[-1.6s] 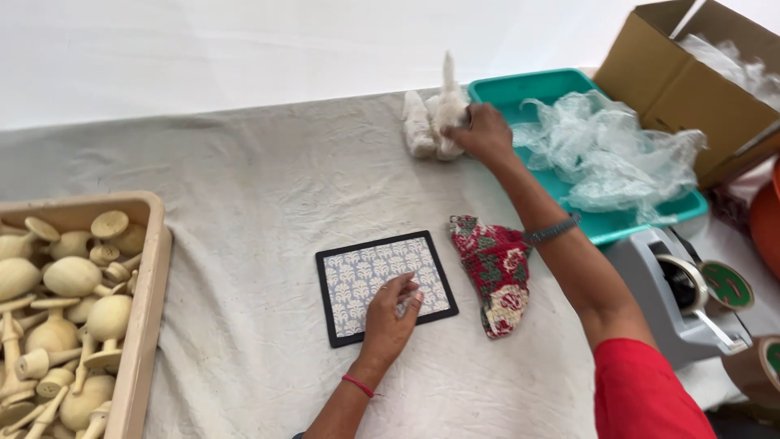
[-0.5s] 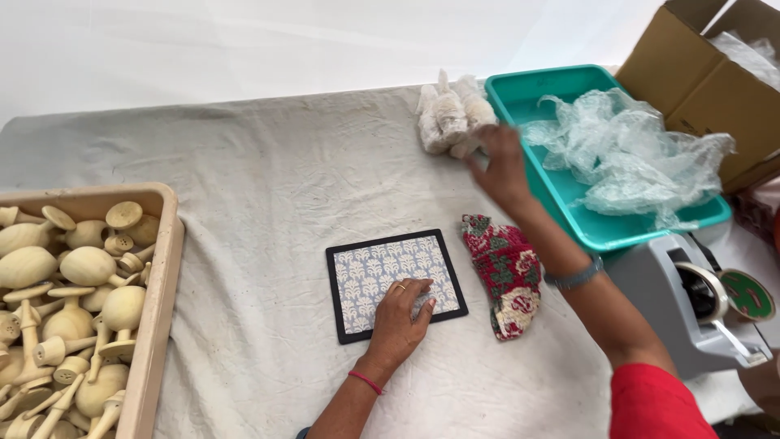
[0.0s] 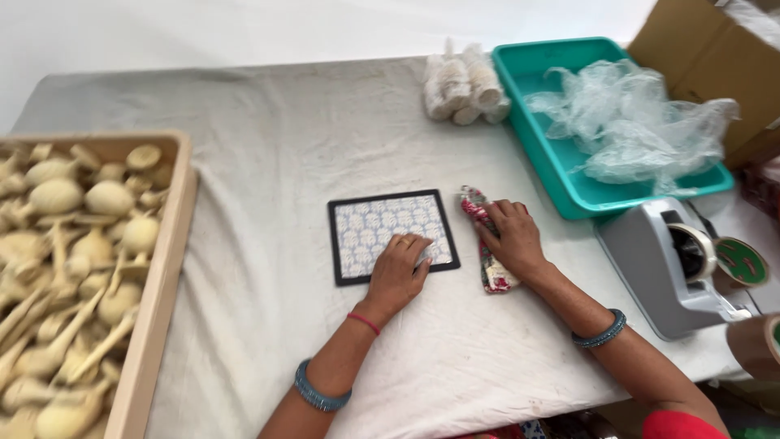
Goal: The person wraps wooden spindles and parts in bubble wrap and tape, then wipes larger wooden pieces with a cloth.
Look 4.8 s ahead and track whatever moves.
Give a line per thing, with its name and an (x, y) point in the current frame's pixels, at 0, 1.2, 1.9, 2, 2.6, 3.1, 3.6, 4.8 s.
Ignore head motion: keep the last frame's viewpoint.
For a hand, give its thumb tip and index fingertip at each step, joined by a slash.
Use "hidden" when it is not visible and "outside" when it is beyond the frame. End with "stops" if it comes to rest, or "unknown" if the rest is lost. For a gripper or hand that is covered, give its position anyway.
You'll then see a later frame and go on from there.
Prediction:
red floral cloth: (487, 241) (490, 246) (488, 235) (485, 222) (434, 231) (423, 249) (426, 242) (411, 251)
round wooden vase-shaped base: hidden outside (312, 177) (352, 184) (408, 226) (397, 221) (405, 215) (377, 218)
left hand: (429, 261)/(430, 243) outside (316, 181)/(304, 163) (345, 181)/(346, 170) (399, 215)/(419, 213) (379, 203)/(401, 188) (390, 208)/(407, 214) (387, 216)/(393, 210)
right hand: (475, 230)/(484, 206) (475, 228)/(495, 225) (479, 207)/(486, 206) (474, 197)/(480, 196) (423, 191)/(411, 199) (407, 233)/(402, 201) (423, 209)/(424, 200) (402, 227)/(403, 208)

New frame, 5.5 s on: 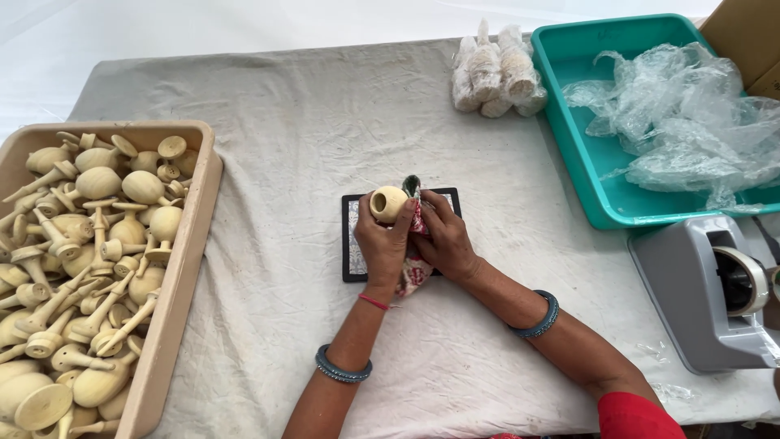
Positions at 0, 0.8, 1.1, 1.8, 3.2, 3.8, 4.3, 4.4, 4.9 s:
red floral cloth: (416, 234) (411, 252) (451, 209) (400, 246) (412, 239) (440, 229) (411, 228) (415, 231) (473, 212)
round wooden vase-shaped base: (389, 205) (394, 205) (390, 199) (398, 226) (407, 199) (434, 194) (393, 180) (402, 179) (385, 191)
left hand: (414, 202)/(392, 193) (414, 215)/(397, 188) (384, 202)/(385, 173) (367, 196)/(380, 185) (381, 202)/(404, 193) (417, 202)/(415, 173) (399, 188)/(385, 171) (403, 190)/(392, 171) (404, 182)/(382, 172)
right hand: (414, 227)/(414, 201) (406, 235)/(411, 207) (446, 190)/(443, 190) (404, 234)/(409, 195) (414, 220)/(418, 204) (431, 195)/(441, 177) (402, 225)/(416, 181) (400, 227)/(412, 188) (404, 222)/(410, 200)

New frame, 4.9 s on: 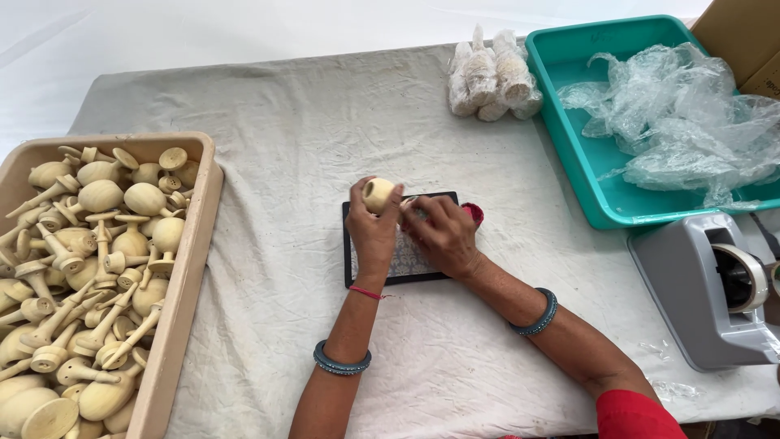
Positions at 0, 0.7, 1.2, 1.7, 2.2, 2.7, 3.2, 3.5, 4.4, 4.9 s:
red floral cloth: (469, 216) (411, 248) (427, 244) (417, 208) (479, 199) (478, 197) (486, 199) (477, 203) (439, 236) (461, 249)
round wooden vase-shaped base: (381, 196) (396, 194) (401, 200) (402, 209) (407, 198) (423, 199) (427, 204) stops
slender wooden spindle top: hidden hidden hidden hidden hidden hidden hidden (68, 310) (412, 207) (446, 231)
left hand: (400, 188)/(378, 178) (404, 196)/(395, 191) (422, 217)/(401, 176) (427, 229)/(418, 187) (427, 212)/(406, 179) (437, 219)/(418, 184) (250, 210)/(242, 195) (92, 308)/(93, 300) (425, 218)/(422, 213) (456, 247)/(455, 235)
right hand: (401, 227)/(406, 205) (405, 240)/(413, 212) (429, 237)/(446, 186) (427, 215)/(426, 185) (474, 202)/(470, 196) (479, 197)/(484, 191) (485, 201)/(494, 208) (475, 207)/(485, 207) (438, 250)/(458, 211) (458, 256)/(439, 238)

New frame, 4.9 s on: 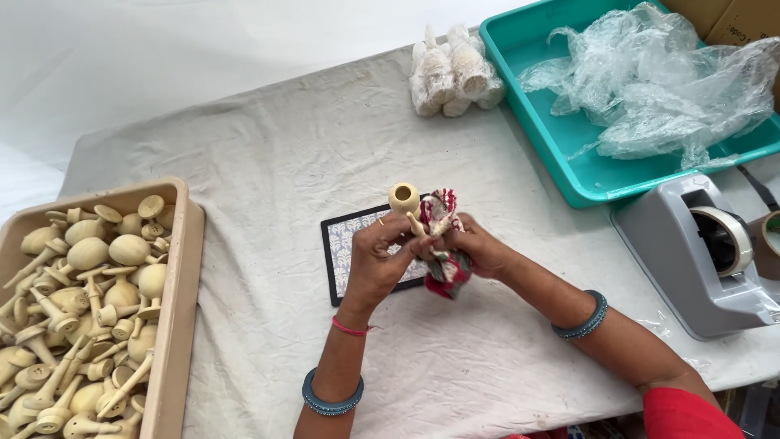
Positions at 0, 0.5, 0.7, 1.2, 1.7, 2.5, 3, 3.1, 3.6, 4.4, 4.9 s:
red floral cloth: (442, 241) (450, 239) (445, 235) (455, 226) (459, 219) (454, 214) (453, 222) (462, 214) (474, 191) (473, 213) (485, 218)
slender wooden spindle top: (418, 228) (414, 225) (402, 222) (418, 215) (422, 224) (409, 213) (404, 215) (404, 214) (396, 215) (436, 228) (441, 225)
left hand: (430, 242)/(428, 230) (418, 228)/(420, 212) (422, 223)/(422, 212) (428, 219)/(428, 208) (432, 227)/(435, 214) (398, 214)/(406, 206) (388, 213)/(400, 206) (386, 212)/(400, 206) (379, 205)/(397, 204) (444, 240)/(408, 185) (449, 239)/(433, 212)
right hand: (440, 249)/(420, 234) (438, 247)/(425, 222) (436, 243)/(428, 220) (448, 223)/(440, 213) (452, 217)/(445, 206) (445, 212)/(441, 194) (439, 222)/(436, 209) (444, 216)/(444, 202) (467, 186)/(468, 169) (443, 221)/(447, 210) (452, 220)/(459, 207)

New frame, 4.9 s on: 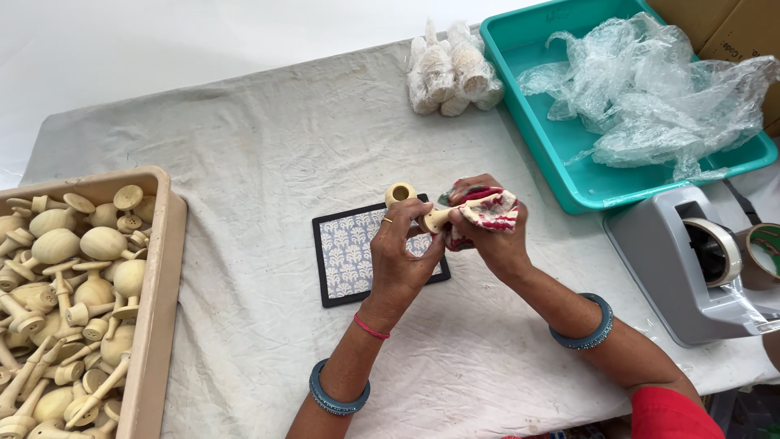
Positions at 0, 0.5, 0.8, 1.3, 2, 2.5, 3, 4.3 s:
red floral cloth: (481, 212) (477, 217) (515, 187) stops
slender wooden spindle top: (439, 218) (434, 220) (428, 200) (411, 199) (414, 209) (425, 215) (430, 218) (397, 161)
left hand: (446, 232)/(432, 205) (439, 227)/(425, 208) (437, 228)/(430, 206) (401, 205)/(418, 215) (409, 207)/(419, 218) (414, 208)/(426, 222) (415, 209)/(428, 228) (421, 196)/(396, 173)
right hand: (449, 213)/(456, 201) (458, 215)/(458, 191) (488, 182)/(495, 173) (433, 222)/(433, 195) (441, 213)/(438, 209) (443, 192)/(423, 196) (437, 202)/(424, 192) (397, 164)/(396, 145)

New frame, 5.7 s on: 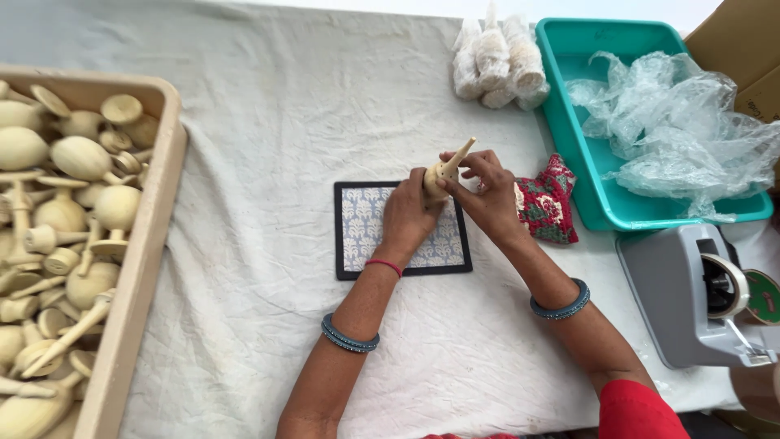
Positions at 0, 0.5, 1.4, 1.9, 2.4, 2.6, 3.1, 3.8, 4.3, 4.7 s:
round wooden vase-shaped base: (436, 182) (444, 190) (438, 195) (465, 187) (461, 201) (454, 205) (446, 204) (443, 192) (435, 200) (435, 195)
slender wooden spindle top: (456, 160) (472, 150) (468, 158) (498, 145) (479, 160) (469, 166) (465, 167) (425, 159) (443, 171) (447, 170)
left hand: (445, 199)/(429, 173) (453, 206)/(442, 173) (450, 199)/(427, 186) (449, 190)/(459, 185) (477, 223)/(468, 193) (477, 222)/(463, 197) (471, 209)/(445, 178) (469, 204)/(447, 166) (453, 205)/(434, 159) (459, 207)/(434, 175)
right hand: (438, 182)/(444, 155) (482, 175)/(464, 147) (457, 179)/(436, 172) (489, 164)/(478, 160) (485, 174)/(456, 163) (467, 189)/(440, 180) (461, 192)/(437, 180) (438, 214)/(453, 177) (456, 193)/(459, 167) (432, 187)/(427, 169)

